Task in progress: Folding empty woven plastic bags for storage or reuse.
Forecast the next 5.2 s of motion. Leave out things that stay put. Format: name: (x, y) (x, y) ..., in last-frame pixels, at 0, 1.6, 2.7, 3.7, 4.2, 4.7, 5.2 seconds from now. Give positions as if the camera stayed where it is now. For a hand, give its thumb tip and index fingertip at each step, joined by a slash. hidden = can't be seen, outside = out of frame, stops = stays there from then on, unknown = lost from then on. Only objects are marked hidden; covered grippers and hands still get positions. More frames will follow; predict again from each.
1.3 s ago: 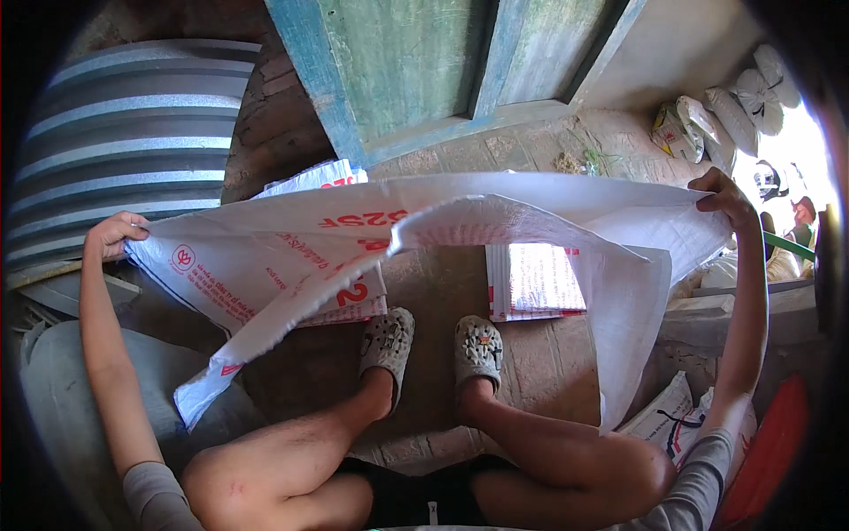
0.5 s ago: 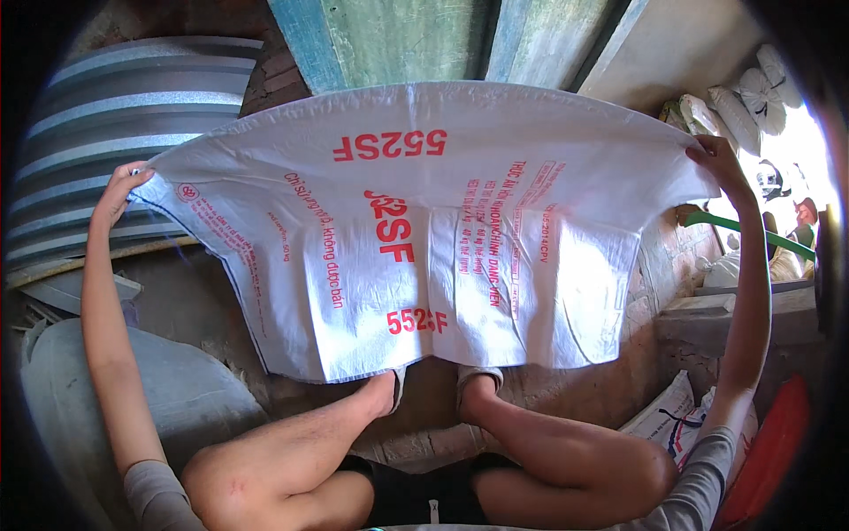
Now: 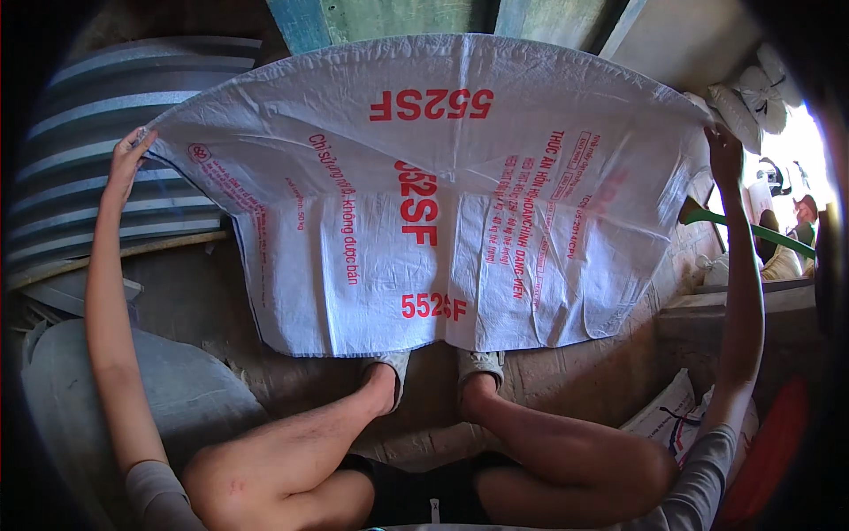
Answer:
white woven plastic bag with red print: (431, 196) (413, 186) (416, 239) (423, 272) (427, 255) (437, 243) (437, 243)
left hand: (156, 134)/(160, 132) (212, 210)/(196, 203) (213, 245)/(222, 241) (208, 221)/(226, 231) (200, 205)/(221, 211) (201, 207)/(205, 189) (249, 224)/(235, 219)
right hand: (706, 131)/(710, 126) (637, 232)/(652, 216) (655, 263)/(653, 259) (668, 262)/(663, 248) (684, 225)/(683, 218) (659, 249)/(659, 251) (629, 278)/(640, 269)

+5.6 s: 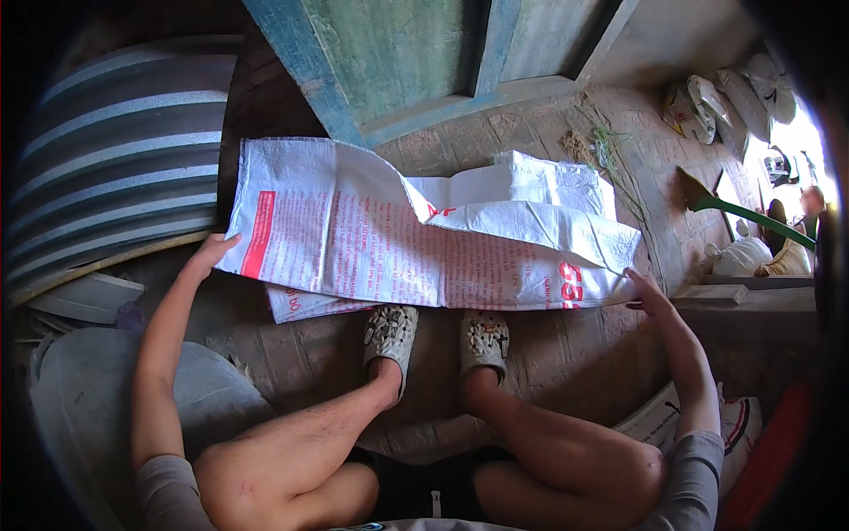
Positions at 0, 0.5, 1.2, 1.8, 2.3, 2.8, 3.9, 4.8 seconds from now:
white woven plastic bag with red print: (431, 242) (436, 216) (435, 250) (454, 253) (467, 251) (451, 254) stops
left hand: (241, 236)/(241, 240) (201, 230)/(210, 232) (249, 248)/(251, 235) (401, 280)/(397, 273) (354, 239)/(352, 229) (344, 250)/(329, 232) (351, 252)/(344, 241) (350, 250)/(342, 242)
right hand: (628, 268)/(627, 277) (673, 252)/(668, 254) (654, 260)/(649, 258) (643, 260)/(636, 260) (618, 251)/(608, 250) (518, 279)/(510, 275) (468, 291)/(469, 284) (556, 197)/(541, 214)

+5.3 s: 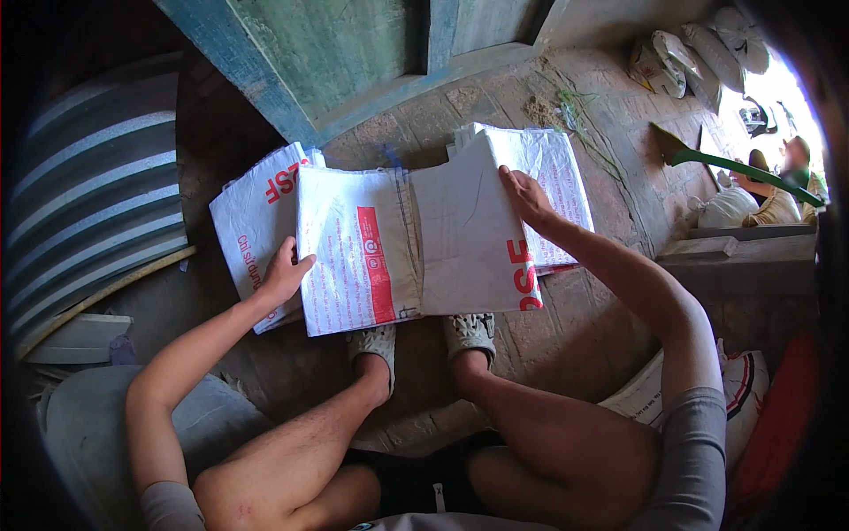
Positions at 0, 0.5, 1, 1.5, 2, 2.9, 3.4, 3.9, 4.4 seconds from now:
white woven plastic bag with red print: (418, 242) (414, 242) (418, 242) (417, 242) (411, 243) (402, 262) (389, 289) (393, 294) (421, 265)
left hand: (314, 258)/(305, 250) (313, 258)/(304, 251) (313, 257)/(305, 249) (313, 256)/(306, 243) (311, 261)/(311, 249) (365, 276)/(371, 270) (384, 286)/(395, 296) (372, 305)/(373, 300) (363, 264)/(382, 257)
right hand: (504, 167)/(502, 188) (491, 173)/(508, 190) (506, 177)/(515, 183) (508, 167)/(514, 147) (507, 158)/(513, 152) (445, 263)/(446, 256) (395, 325)/(402, 303) (425, 322)/(420, 310) (471, 272)/(465, 278)

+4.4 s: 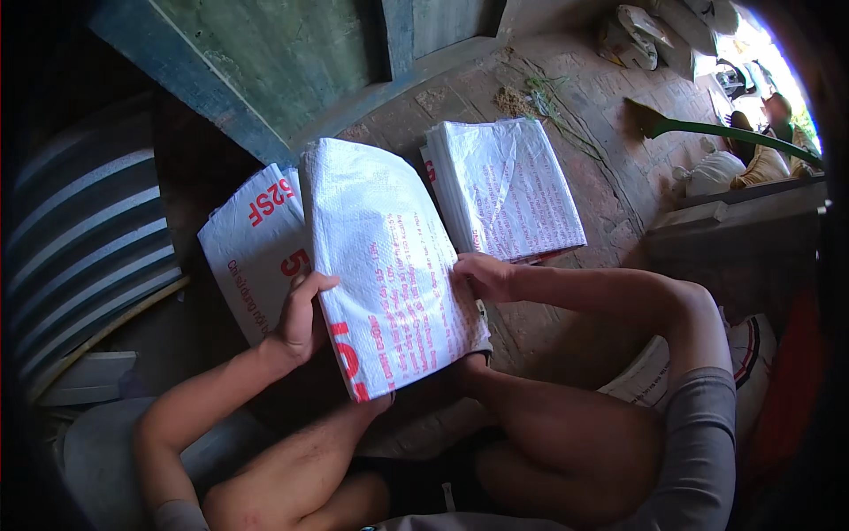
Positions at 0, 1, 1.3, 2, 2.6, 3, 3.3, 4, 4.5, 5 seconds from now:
white woven plastic bag with red print: (391, 272) (528, 189) (524, 188) (521, 191) (507, 187) stops
white woven plastic bag with red print: (259, 252) (259, 252) (259, 252) (259, 252) (260, 262) (275, 275) (324, 272) (333, 278) (337, 276) (347, 257)
left hand: (335, 279)/(355, 269) (465, 227)/(451, 194) (374, 272)/(381, 254) (285, 291)/(292, 263) (219, 260)/(218, 255) (360, 326)/(346, 313) (404, 350)/(416, 326) (328, 190)/(344, 162) (308, 181)/(300, 166) (232, 212)/(239, 210)
right hand: (450, 273)/(445, 279) (579, 191)/(574, 178) (569, 194)/(565, 183) (575, 194)/(569, 171) (490, 218)/(465, 212) (413, 196)/(402, 209) (412, 187)/(405, 191) (413, 314)/(387, 274) (430, 289)/(422, 285) (476, 223)/(469, 224)

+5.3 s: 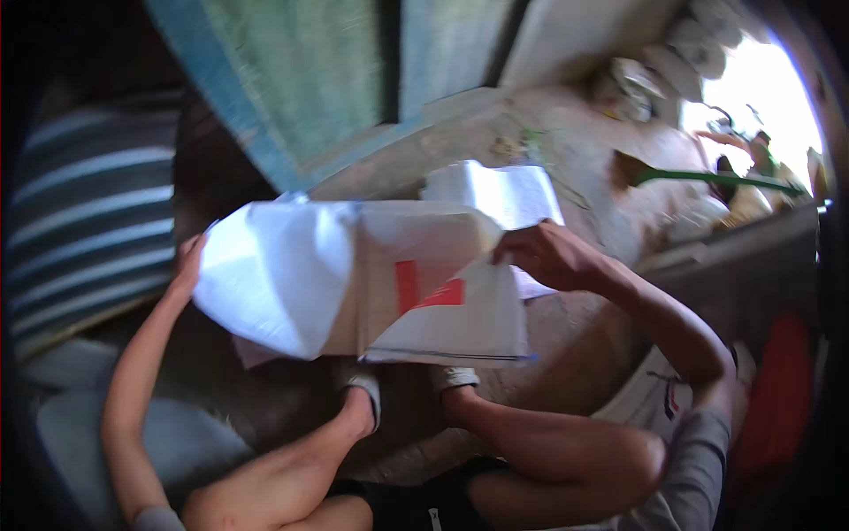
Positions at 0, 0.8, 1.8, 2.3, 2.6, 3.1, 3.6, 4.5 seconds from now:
white woven plastic bag with red print: (361, 281) (414, 247) (370, 252) (327, 280) (328, 279) (321, 283) (315, 290) (345, 280)
left hand: (210, 229)/(214, 230) (106, 248)/(113, 245) (168, 270)/(178, 236) (183, 344)/(167, 326) (191, 332)/(193, 338) (194, 330)/(194, 337) (190, 330)/(192, 332) (181, 346)/(173, 348)
right hand: (507, 257)/(495, 256) (689, 216)/(674, 190) (535, 220)/(513, 200) (493, 400)/(467, 404) (479, 383)/(450, 384) (471, 387)/(455, 379) (459, 375)/(448, 371) (596, 308)/(593, 305)

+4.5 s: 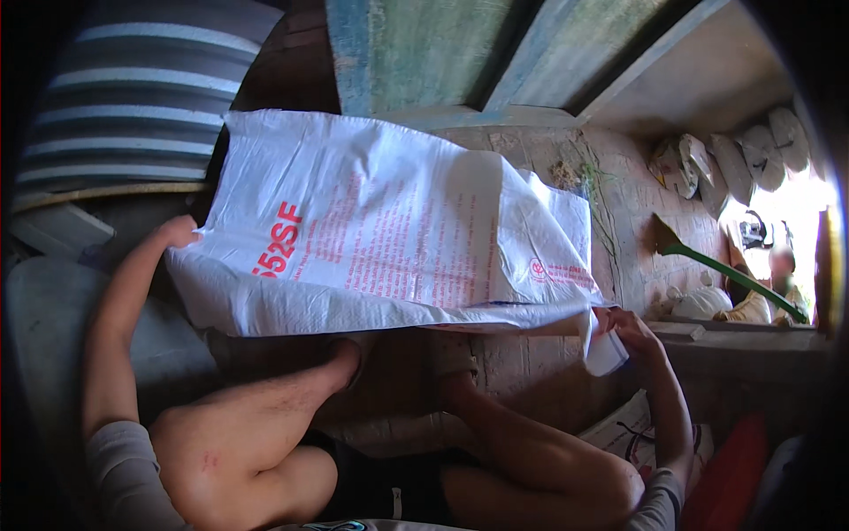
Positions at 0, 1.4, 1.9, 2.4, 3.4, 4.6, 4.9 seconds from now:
white woven plastic bag with red print: (398, 232) (425, 239) (436, 254) (437, 260) (455, 262) (457, 271) (467, 231)
left hand: (200, 238)/(190, 238) (297, 231)/(300, 215) (257, 315)/(267, 319) (260, 327)/(275, 325) (217, 292)/(216, 286) (198, 258)/(196, 251) (231, 141)/(230, 138)
right hand: (606, 341)/(604, 338) (581, 281)/(586, 279) (604, 261)/(604, 273) (525, 376)/(519, 342) (602, 362)/(596, 352) (635, 356)/(629, 358) (662, 267)/(645, 269)

